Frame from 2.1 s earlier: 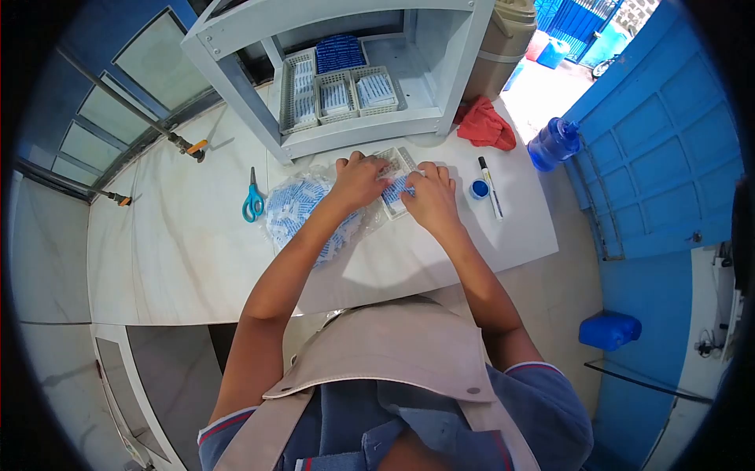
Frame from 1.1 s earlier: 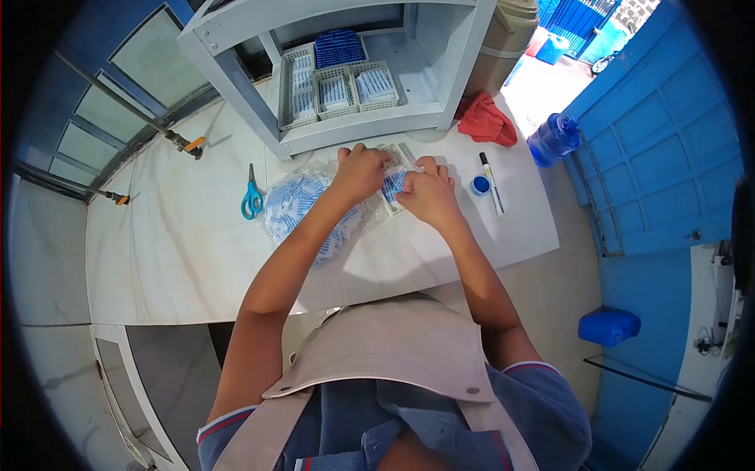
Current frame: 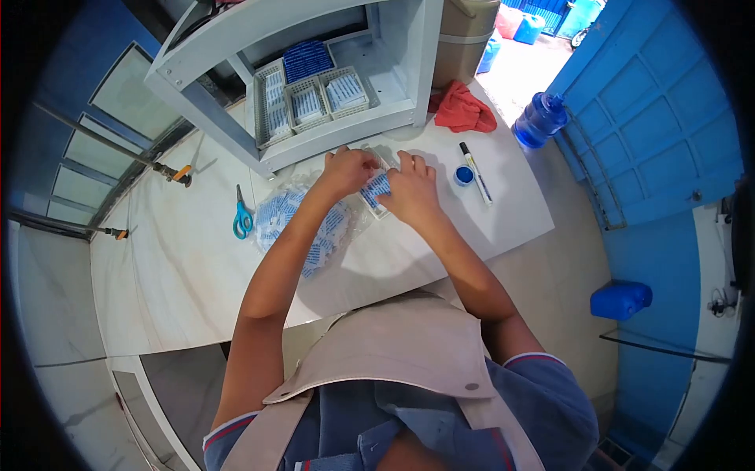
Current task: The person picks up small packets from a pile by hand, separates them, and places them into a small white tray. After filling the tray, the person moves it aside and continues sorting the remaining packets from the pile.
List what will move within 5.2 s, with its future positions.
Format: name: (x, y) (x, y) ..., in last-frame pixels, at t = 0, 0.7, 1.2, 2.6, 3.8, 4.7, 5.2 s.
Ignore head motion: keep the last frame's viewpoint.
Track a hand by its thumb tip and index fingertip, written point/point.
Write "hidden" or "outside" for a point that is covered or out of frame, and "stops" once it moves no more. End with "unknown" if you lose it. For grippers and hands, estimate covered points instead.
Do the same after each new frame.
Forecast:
blue-printed white packet: hidden hidden hidden hidden hidden (279, 210) (303, 197)
left hand: (370, 178)/(369, 170) (361, 184)/(362, 174) (361, 190)/(358, 180) (362, 193)/(360, 178) (261, 236)/(267, 230) (259, 216)/(266, 219) (279, 192)/(287, 193)
right hand: (381, 201)/(390, 181) (383, 194)/(388, 181) (373, 188)/(376, 173) (383, 180)/(377, 166) (305, 218)/(293, 219) (279, 205)/(278, 200) (310, 190)/(311, 185)

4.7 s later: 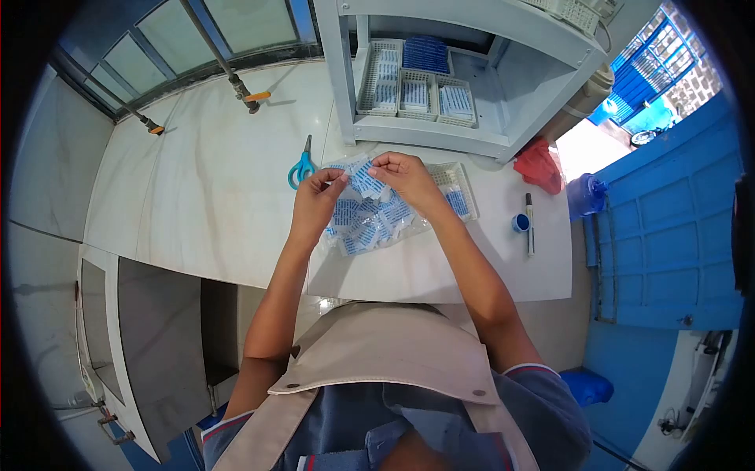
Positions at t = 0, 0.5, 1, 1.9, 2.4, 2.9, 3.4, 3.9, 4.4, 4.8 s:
blue-printed white packet: (366, 179) (396, 179) (453, 186) (455, 202) (455, 202) (455, 202) (455, 202) (455, 202) hidden hidden
blue-printed white packet: hidden hidden hidden hidden hidden (359, 181) (365, 172) (372, 178) (433, 169) (456, 198)
blue-printed white packet: hidden hidden hidden hidden hidden (371, 200) (376, 193) (378, 201) (399, 194) (451, 197)
left hand: (343, 175)/(346, 182) (379, 163)/(383, 168) (443, 167)/(447, 172) (358, 210)/(361, 201) (338, 209)/(335, 187) (355, 185)/(351, 188) (352, 173)/(354, 176) (358, 182)/(360, 181) (387, 174)/(388, 171) (449, 185)/(446, 180)
right hand: (369, 174)/(367, 170) (404, 175)/(404, 171) (453, 184)/(450, 182) (398, 193)/(397, 182) (359, 205)/(360, 195) (366, 185)/(367, 183) (382, 161)/(378, 165) (377, 166)/(371, 161) (433, 157)/(431, 154) (459, 188)/(463, 179)

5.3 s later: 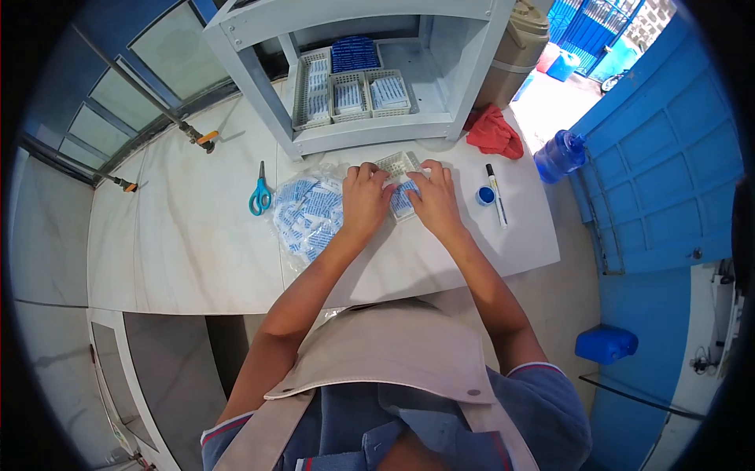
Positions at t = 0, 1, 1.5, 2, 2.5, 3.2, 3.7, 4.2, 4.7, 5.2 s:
small stack of blue-printed packets: hidden hidden hidden (303, 196) (308, 205) (312, 194) (312, 199) (322, 196) (327, 200) (329, 203)
left hand: (392, 187)/(388, 176) (292, 231)/(295, 221) (312, 225)/(303, 206) (302, 207)/(301, 208) (307, 215)/(306, 204) (310, 204)/(313, 190) (300, 195)/(303, 184) (314, 199)/(294, 180) (308, 184)/(313, 188) (306, 180)/(311, 175)
right hand: (410, 192)/(411, 175) (320, 217)/(310, 211) (335, 209)/(315, 198) (315, 196)/(304, 177) (311, 196)/(312, 192) (317, 183)/(318, 181) (316, 191)/(312, 177) (329, 205)/(324, 182) (325, 205)/(323, 189) (337, 200)/(331, 195)

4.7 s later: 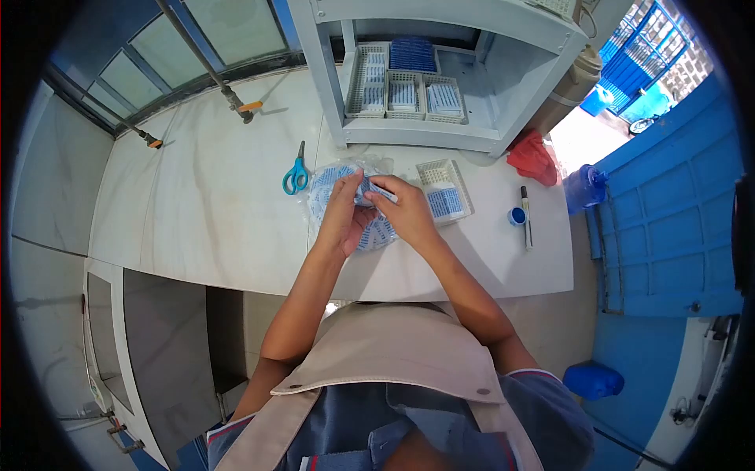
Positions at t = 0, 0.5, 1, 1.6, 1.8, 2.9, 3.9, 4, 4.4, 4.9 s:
small stack of blue-printed packets: (374, 192) (376, 196) (378, 191) (394, 187) (399, 182) (440, 172) (445, 193) (444, 195) (448, 197) (457, 194)
left hand: (359, 173)/(361, 177) (358, 168)/(361, 164) (358, 166)/(367, 167) (366, 158)/(389, 165) (365, 156)/(397, 159) (429, 167)/(434, 161) (437, 180)/(439, 171) (435, 182)/(438, 174) (435, 193)/(439, 179) (437, 190)/(437, 182)
right hand: (372, 197)/(372, 180) (385, 194)/(378, 188) (395, 186)/(395, 182) (412, 199)/(416, 194) (417, 202)/(419, 191) (455, 167)/(446, 154) (461, 202)/(461, 199) (458, 207)/(459, 207) (466, 206)/(469, 201) (476, 201)/(483, 195)

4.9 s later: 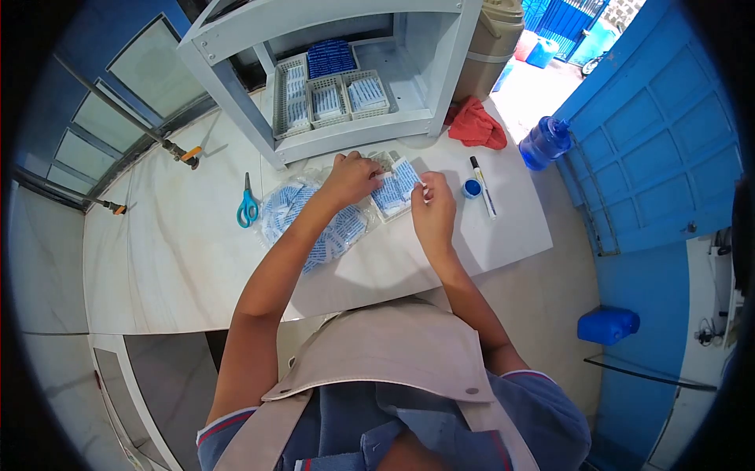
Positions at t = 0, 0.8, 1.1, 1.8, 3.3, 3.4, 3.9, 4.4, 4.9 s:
small stack of blue-printed packets: (400, 184) (386, 193) (383, 189) (387, 191) hidden hidden hidden hidden hidden
blue-printed white packet: hidden hidden hidden (312, 214) (386, 180) (387, 189) (379, 195) (388, 193) (388, 193)
blue-printed white packet: hidden hidden hidden hidden hidden hidden hidden (293, 209) (307, 190)
left hand: (379, 186)/(378, 177) (367, 172)/(373, 168) (312, 181)/(316, 171) (306, 226)/(301, 215) (357, 183)/(355, 175) (340, 183)/(339, 176) (294, 220)/(294, 215) (282, 224)/(283, 205) (301, 230)/(295, 210)
right hand: (418, 186)/(424, 178) (398, 200)/(399, 191) (388, 200)/(391, 191) (321, 215)/(316, 210) (390, 175)/(390, 164) (393, 186)/(397, 172) (383, 187)/(384, 180) (311, 211)/(311, 201) (311, 189)/(315, 185)

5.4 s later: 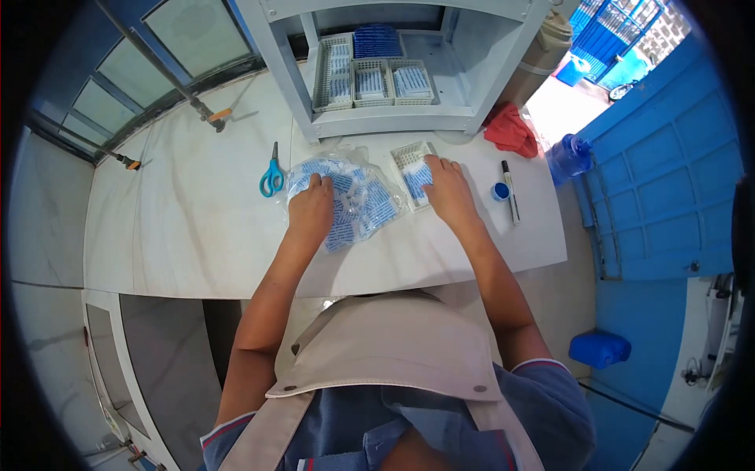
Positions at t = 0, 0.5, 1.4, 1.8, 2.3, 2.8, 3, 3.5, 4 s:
bunch of blue-printed packets: hidden hidden hidden (328, 183) (342, 170) (352, 186) (350, 187) (354, 180) (342, 185)
left hand: (330, 206)/(323, 190) (332, 209)/(325, 190) (317, 216)/(308, 189) (319, 219)/(311, 194) (318, 186)/(308, 174) (327, 171)/(335, 173) (326, 175)/(333, 172) (332, 178)/(339, 168) (333, 189)/(335, 173)
right hand: (424, 189)/(426, 160) (418, 177)/(420, 162) (327, 188)/(334, 177) (335, 181)/(339, 168) (362, 157)/(363, 153) (359, 174)/(359, 171) (358, 173)/(360, 170) (363, 160)/(367, 155) (345, 165)/(349, 155)

